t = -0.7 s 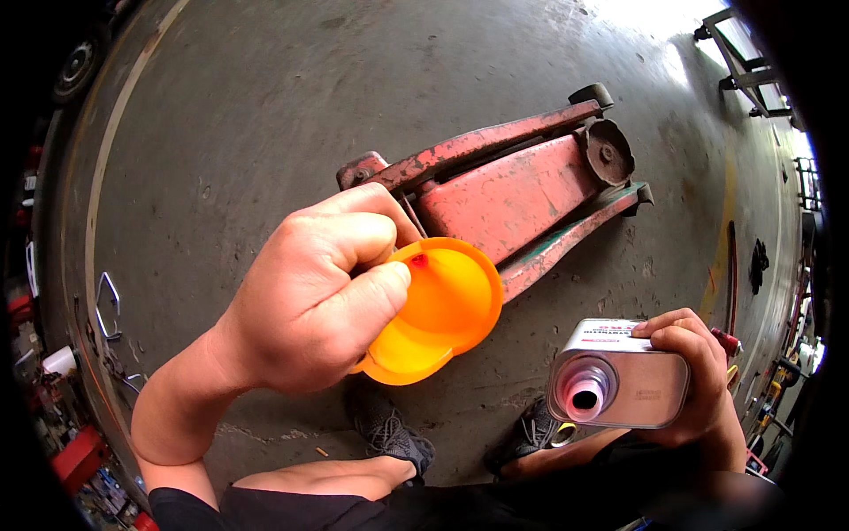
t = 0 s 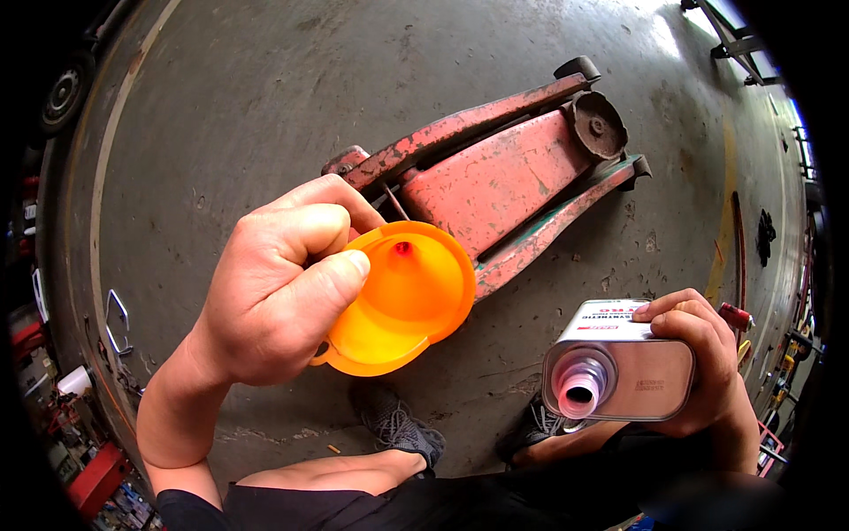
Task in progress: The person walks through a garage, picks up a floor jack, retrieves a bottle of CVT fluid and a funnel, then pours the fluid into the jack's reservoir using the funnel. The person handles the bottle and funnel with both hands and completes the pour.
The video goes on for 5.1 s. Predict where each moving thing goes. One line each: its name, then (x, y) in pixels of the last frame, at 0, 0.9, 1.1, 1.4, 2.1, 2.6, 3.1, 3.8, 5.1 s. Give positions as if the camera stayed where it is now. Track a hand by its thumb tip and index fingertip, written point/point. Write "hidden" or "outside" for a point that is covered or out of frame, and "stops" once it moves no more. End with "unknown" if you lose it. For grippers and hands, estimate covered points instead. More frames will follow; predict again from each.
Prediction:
orange plastic funnel: (395, 299) (364, 285) (354, 284) (357, 283) (366, 286) (360, 282) (369, 287) (387, 291) (398, 297)
silver metal CVT fluid can: (618, 369) (599, 371) stops
left hand: (353, 268)/(334, 285) (332, 241)/(305, 261) (319, 240)/(295, 262) (321, 238)/(300, 261) (331, 238)/(294, 264) (326, 235)/(293, 259) (333, 240)/(297, 264) (349, 250)/(318, 272) (354, 268)/(339, 281)
right hand: (630, 397)/(655, 322) (613, 411)/(629, 323) (604, 427)/(625, 327) (603, 429)/(627, 326) (607, 428)/(627, 331) (608, 428)/(628, 331) (616, 404)/(631, 326) (624, 401)/(635, 332) (620, 400)/(628, 334)

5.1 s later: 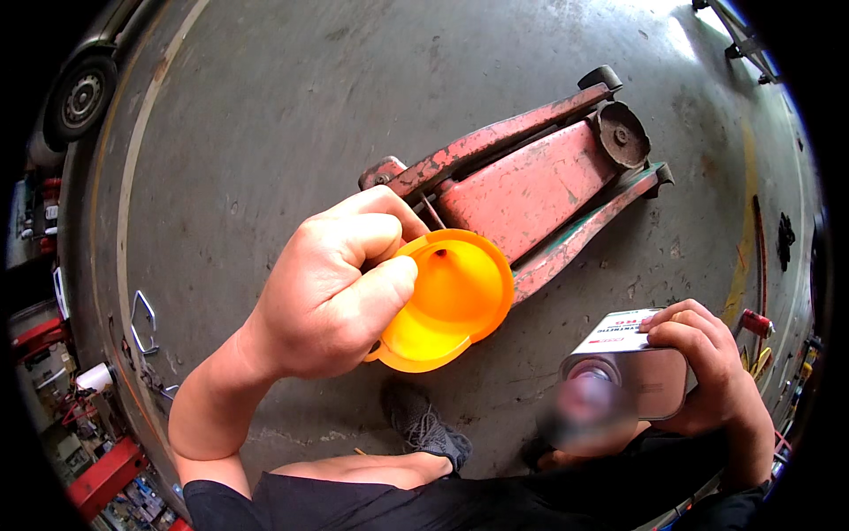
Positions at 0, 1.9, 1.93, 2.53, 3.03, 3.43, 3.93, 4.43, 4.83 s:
orange plastic funnel: (444, 300) (441, 302) (440, 301) (421, 300) (409, 295) (406, 296) (405, 292) (420, 296) (443, 304)
left hand: (405, 273)/(388, 285) (397, 276)/(394, 285) (397, 274)/(391, 285) (386, 263)/(356, 282) (380, 256)/(344, 277) (377, 255)/(343, 275) (373, 251)/(342, 272) (386, 258)/(355, 278) (400, 279)/(389, 289)

